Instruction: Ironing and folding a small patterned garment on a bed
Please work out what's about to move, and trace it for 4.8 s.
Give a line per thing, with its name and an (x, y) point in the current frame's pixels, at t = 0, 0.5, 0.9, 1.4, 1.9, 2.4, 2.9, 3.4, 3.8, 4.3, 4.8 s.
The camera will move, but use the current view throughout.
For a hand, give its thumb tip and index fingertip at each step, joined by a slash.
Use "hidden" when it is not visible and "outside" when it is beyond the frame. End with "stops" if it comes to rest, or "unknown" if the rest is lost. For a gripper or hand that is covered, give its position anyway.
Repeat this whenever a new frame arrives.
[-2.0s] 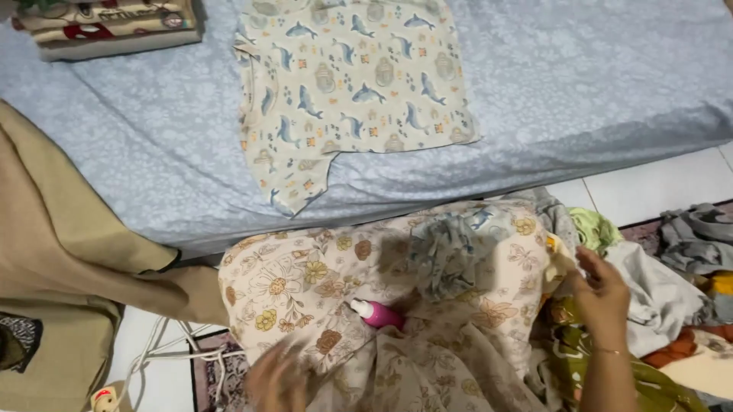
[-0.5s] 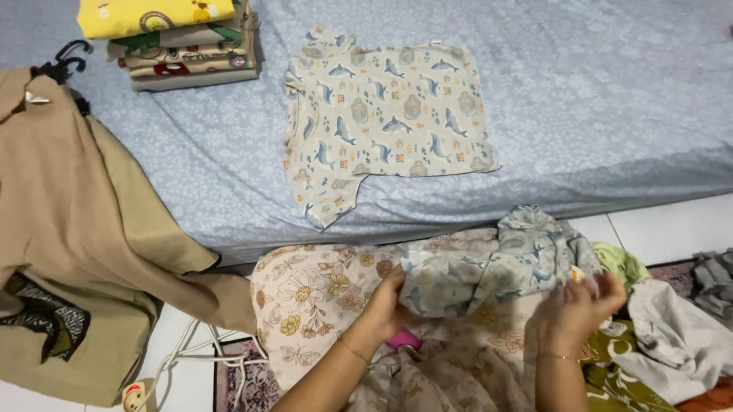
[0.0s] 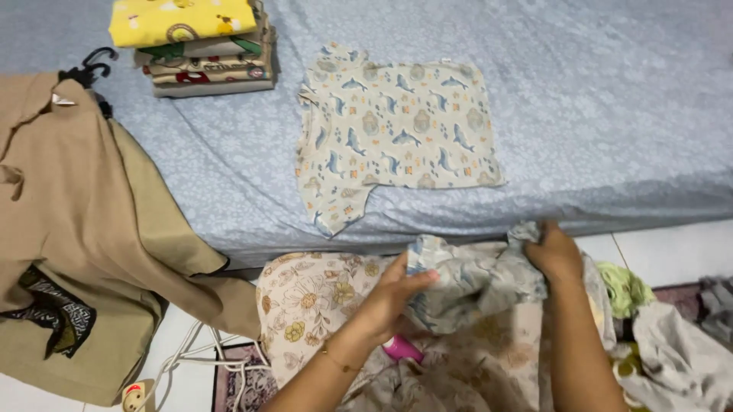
whale-print baby pants: (475, 280) (410, 155) (402, 168) (418, 172) (408, 169) (333, 73) (402, 139) (393, 152) (394, 153) (390, 151) (387, 148)
left hand: (438, 276)/(437, 249) (270, 136)/(265, 130) (336, 146)/(336, 130) (383, 140)/(386, 135) (357, 129)/(356, 123) (234, 60)/(234, 58) (333, 177)/(346, 178) (373, 199)/(356, 196) (367, 200)/(361, 198) stops
right hand: (527, 246)/(539, 230) (592, 156)/(627, 127) (512, 149)/(516, 133) (495, 199)/(506, 194) (488, 160)/(493, 153) (456, 46)/(437, 35) (522, 118)/(500, 126) (502, 137)/(506, 135) (519, 133)/(522, 125) (508, 128)/(510, 141) (507, 118)/(507, 129)

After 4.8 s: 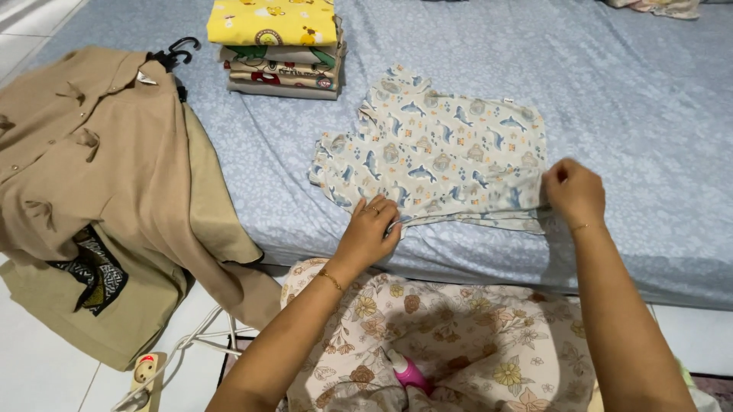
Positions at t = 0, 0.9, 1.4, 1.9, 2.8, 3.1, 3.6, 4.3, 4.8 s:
blue and white iron: hidden outside outside outside (390, 208) (371, 189) (411, 172) (467, 199) (341, 170)
left hand: (398, 225)/(396, 221) (388, 263)/(392, 246) unknown
right hand: (552, 171)/(550, 181) (511, 189)/(513, 166) (517, 217)/(530, 187) (495, 249)/(507, 220) (374, 262)/(394, 198) (370, 242)/(381, 186) (389, 216)/(412, 168) (460, 246)/(484, 194) (348, 233)/(355, 180)

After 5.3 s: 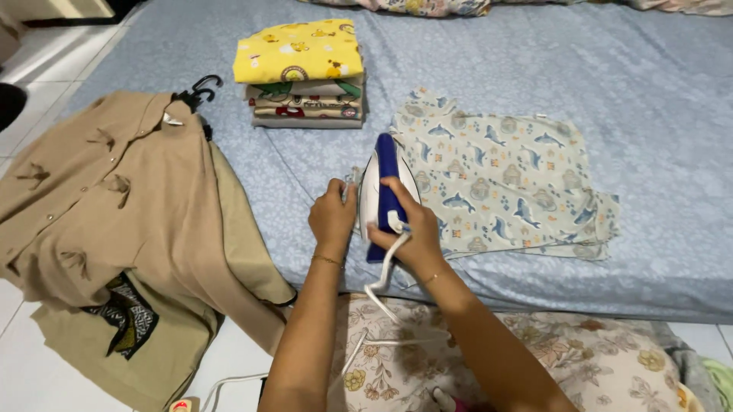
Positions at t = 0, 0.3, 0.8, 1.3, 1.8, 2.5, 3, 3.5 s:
blue and white iron: (387, 197) (490, 209) (492, 230) (520, 213) (481, 236) (388, 230) (503, 212) (577, 240)
left hand: (353, 186)/(345, 193) (349, 188)/(342, 194) (349, 187)/(343, 192) (346, 187)/(340, 192) (346, 186)/(341, 191) (349, 187)/(344, 192) (347, 189)/(343, 195) (346, 200)/(340, 193)
right hand: (370, 232)/(381, 185) (478, 238)/(498, 197) (477, 265)/(493, 216) (498, 246)/(519, 203) (476, 273)/(487, 222) (368, 266)/(375, 215) (485, 243)/(504, 200) (554, 270)/(586, 229)

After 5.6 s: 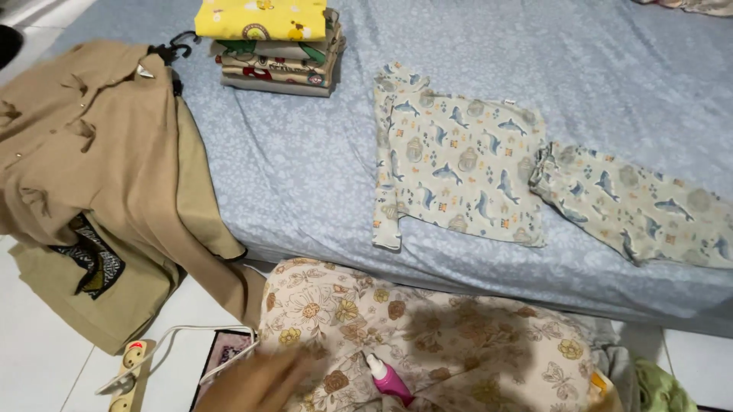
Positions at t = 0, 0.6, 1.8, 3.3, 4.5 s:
whale-print baby shirt: (458, 162) (440, 166) (433, 171) (434, 162) (431, 168)
left hand: (314, 363)/(328, 340) (319, 203)/(319, 206) (348, 176)/(340, 166) (386, 199)/(394, 172) (346, 169)/(338, 176)
right hand: (677, 208)/(681, 198) (512, 260)/(502, 241) (534, 220)/(544, 196) (536, 224)/(537, 200) (532, 230)/(536, 219)

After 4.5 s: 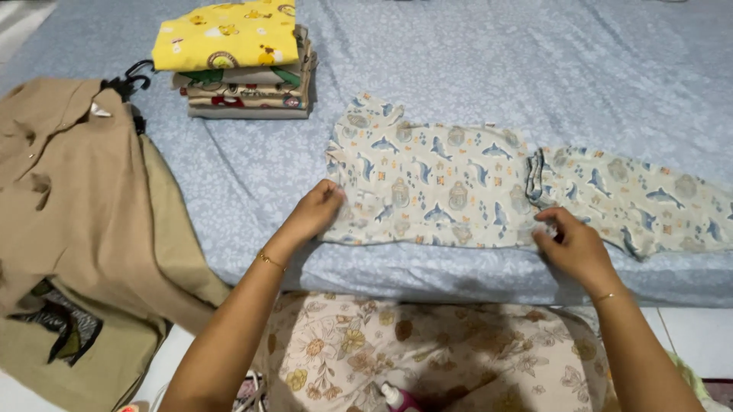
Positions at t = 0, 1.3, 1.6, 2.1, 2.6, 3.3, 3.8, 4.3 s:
whale-print baby shirt: (433, 187) (439, 201) (437, 201) (444, 203) (413, 219) (413, 219) (413, 219) (417, 208)
whale-print baby pants: (632, 200) (632, 200) (632, 200) (632, 200) (650, 212) (478, 180) (409, 190) (419, 196)
left hand: (342, 194)/(334, 202) (347, 163)/(354, 150) (345, 167)/(352, 160) (432, 167)/(435, 158) (557, 183)/(551, 149) (351, 164)/(338, 129) (329, 157)/(321, 146) (316, 157)/(326, 152)
right hand: (537, 234)/(538, 222) (512, 150)/(510, 146) (512, 169)/(508, 161) (512, 160)/(512, 160) outside (611, 168)/(638, 151) (404, 228)/(417, 199) (327, 248)/(320, 250)

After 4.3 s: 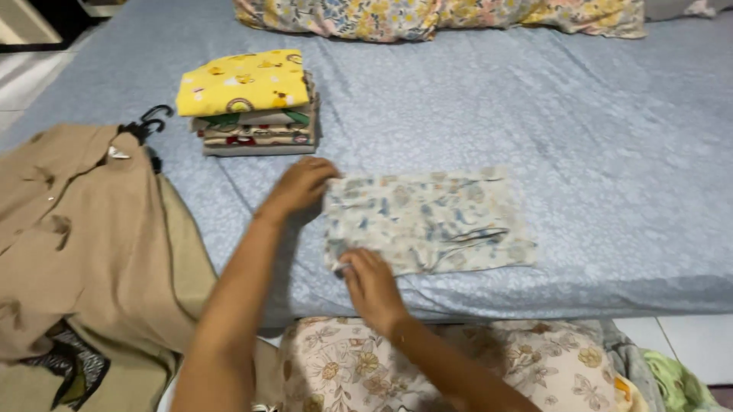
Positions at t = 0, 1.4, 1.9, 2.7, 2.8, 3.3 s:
whale-print baby shirt: (429, 227) (431, 241) (392, 178) (221, 59) (227, 71) (227, 71)
whale-print baby pants: (429, 215) (432, 239) (409, 167) hidden hidden hidden
left hand: (330, 184)/(339, 178) (437, 221)/(434, 193) (390, 154)/(394, 120) (189, 45)/outside (216, 36)/(202, 9) (253, 65)/(261, 66)
right hand: (345, 268)/(339, 270) (450, 238)/(469, 215) (424, 180)/(453, 137) (274, 39)/outside (250, 40)/(241, 22) (257, 74)/(261, 64)

